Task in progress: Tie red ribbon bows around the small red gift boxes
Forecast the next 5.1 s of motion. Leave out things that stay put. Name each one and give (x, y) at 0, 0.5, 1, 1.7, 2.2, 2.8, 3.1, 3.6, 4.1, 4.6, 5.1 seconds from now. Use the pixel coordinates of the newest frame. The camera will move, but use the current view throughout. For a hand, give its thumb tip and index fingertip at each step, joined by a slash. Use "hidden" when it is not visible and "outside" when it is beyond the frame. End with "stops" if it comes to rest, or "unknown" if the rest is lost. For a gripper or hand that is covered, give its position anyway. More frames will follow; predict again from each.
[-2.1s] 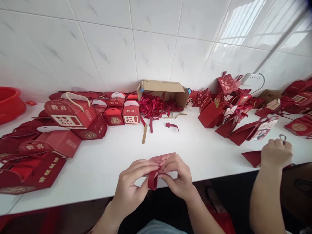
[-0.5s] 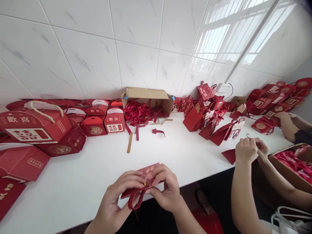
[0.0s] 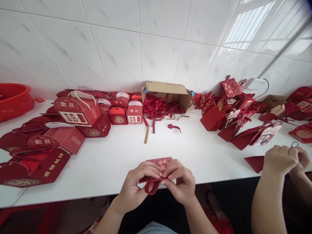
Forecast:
red gift pouch with gold lettering and strap: (158, 166) (157, 168) (164, 173) (164, 173) (165, 176) (171, 170) (187, 152) (214, 118) (216, 115) stops
left hand: (157, 183)/(159, 181) (157, 185)/(163, 178) (159, 181)/(165, 181) (158, 181)/(165, 171) (156, 170)/(161, 171) (161, 164)/(166, 161) (151, 163)/(144, 143) unknown
right hand: (163, 181)/(171, 182) (160, 181)/(168, 183) (159, 180)/(160, 169) (159, 179)/(156, 174) (160, 173)/(159, 170) (161, 177)/(166, 158) (187, 161)/(189, 154) (212, 124)/(220, 125) (202, 133)/(212, 128) (166, 172)/(164, 162) (167, 170)/(165, 162)

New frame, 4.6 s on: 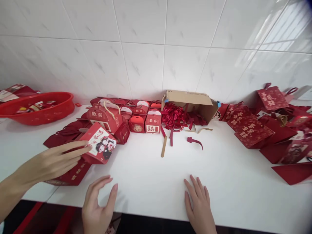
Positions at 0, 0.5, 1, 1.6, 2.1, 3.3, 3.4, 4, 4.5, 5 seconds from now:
red gift pouch with couple picture: (99, 144) (98, 148) (120, 159) (165, 190) (165, 198) (169, 180) (173, 187) stops
short red strap handle: (172, 138) (172, 138) (172, 138) (172, 138) (174, 138) (198, 187) (209, 224) outside (176, 230) outside
left hand: (116, 185)/(110, 181) (101, 152)/(74, 150) (116, 153)/(94, 141) (156, 182)/(144, 163) (157, 189)/(158, 191) (159, 175)/(163, 167) (171, 185)/(181, 184) (187, 211)/(189, 213) (178, 193)/(180, 199) (167, 205)/(174, 216)
right hand: (186, 195)/(183, 182) (187, 194)/(185, 182) (187, 188)/(184, 179) (172, 183)/(178, 165) (176, 140)/(171, 139) (201, 181)/(197, 182) (203, 207)/(200, 207) (201, 231)/outside (191, 207)/(182, 221) (185, 218)/(177, 228)

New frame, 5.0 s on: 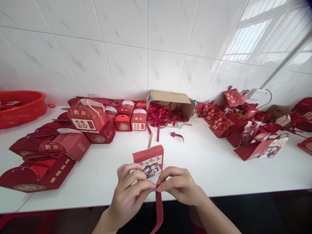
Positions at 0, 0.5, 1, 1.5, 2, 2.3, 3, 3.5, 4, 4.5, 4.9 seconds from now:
red gift pouch with couple picture: (149, 162) (148, 163) (149, 166) (149, 169) (156, 170) (159, 173) (158, 174) (155, 175) (155, 169) stops
short red strap handle: (159, 211) (159, 169) (148, 165) (143, 156) (151, 172) (152, 174) (151, 177) (150, 179) (150, 184) (153, 185) (153, 188)
left hand: (149, 182)/(154, 188) (142, 160)/(138, 158) (143, 161)/(146, 161) (145, 168)/(149, 164) (149, 170)/(156, 166) (151, 173)/(156, 170) (148, 176)/(152, 171) (148, 179)/(153, 174) (148, 183)/(153, 181) (150, 180)/(155, 181) (150, 183)/(154, 185)
right hand: (163, 187)/(156, 194) (159, 164)/(159, 166) (154, 164)/(153, 165) (155, 165)/(161, 155) (160, 174)/(163, 172) (161, 178)/(166, 176) (160, 181)/(165, 178) (158, 181)/(163, 178) (158, 179)/(164, 181) (160, 179)/(166, 181) (160, 181)/(166, 184)

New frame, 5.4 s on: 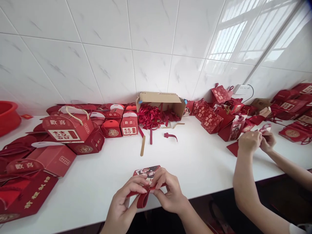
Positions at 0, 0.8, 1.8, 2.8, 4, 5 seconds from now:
red gift pouch with couple picture: (147, 177) (146, 185) (217, 132) stops
short red strap handle: (143, 199) (143, 185) hidden hidden hidden hidden
red gift box with rope handles: (68, 129) (68, 129) (68, 129) (68, 129) (133, 180) (142, 178)
long red satin ribbon: hidden hidden hidden hidden (150, 134) (195, 170)
left hand: (143, 194)/(145, 195) (143, 184)/(145, 181) (138, 173)/(139, 167) (138, 150)/(136, 143) (129, 195)/(117, 169) (127, 192)/(124, 162)
right hand: (152, 189)/(158, 192) (151, 183)/(157, 184) (174, 166)/(174, 158) (174, 168)/(173, 161) (149, 140)/(148, 139) (258, 144)/(223, 136)

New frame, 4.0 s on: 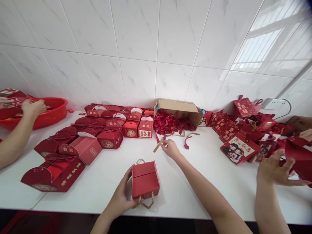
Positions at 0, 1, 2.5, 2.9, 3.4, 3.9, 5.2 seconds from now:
red gift box with rope handles: (145, 180) (154, 181) stops
long red satin ribbon: (164, 139) (212, 184) (179, 175) (175, 177) (156, 166) (153, 174) (155, 172)
left hand: (141, 194)/(132, 166) (140, 191)/(140, 161) (157, 166)/(159, 169) (143, 171)/(143, 161) (140, 179)/(137, 174) (136, 178)/(133, 171) (138, 186)/(142, 178)
right hand: (162, 144)/(162, 144) (295, 173)/(249, 155) (171, 165)/(170, 162) (175, 157)/(171, 162) (159, 163)/(158, 167) (151, 171)/(150, 175) (172, 195)/(166, 183)

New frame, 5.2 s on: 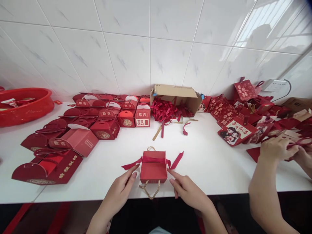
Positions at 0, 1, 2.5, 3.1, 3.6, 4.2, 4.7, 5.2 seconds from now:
long red satin ribbon: (154, 159) (153, 158) (150, 168) (156, 141) (152, 145) (155, 150) (154, 160) (154, 159)
left hand: (137, 174)/(141, 166) (123, 161)/(123, 164) (130, 131)/(133, 129) (155, 137)/(153, 147) (147, 136)/(148, 130) (128, 145)/(123, 132) (116, 162)/(118, 160) (150, 162)/(149, 152)
right hand: (172, 179)/(166, 168) (183, 156)/(182, 157) (177, 126)/(167, 129) (162, 135)/(157, 130) (163, 142)/(154, 145) (192, 149)/(188, 146) (204, 165)/(204, 163) (162, 174)/(155, 151)

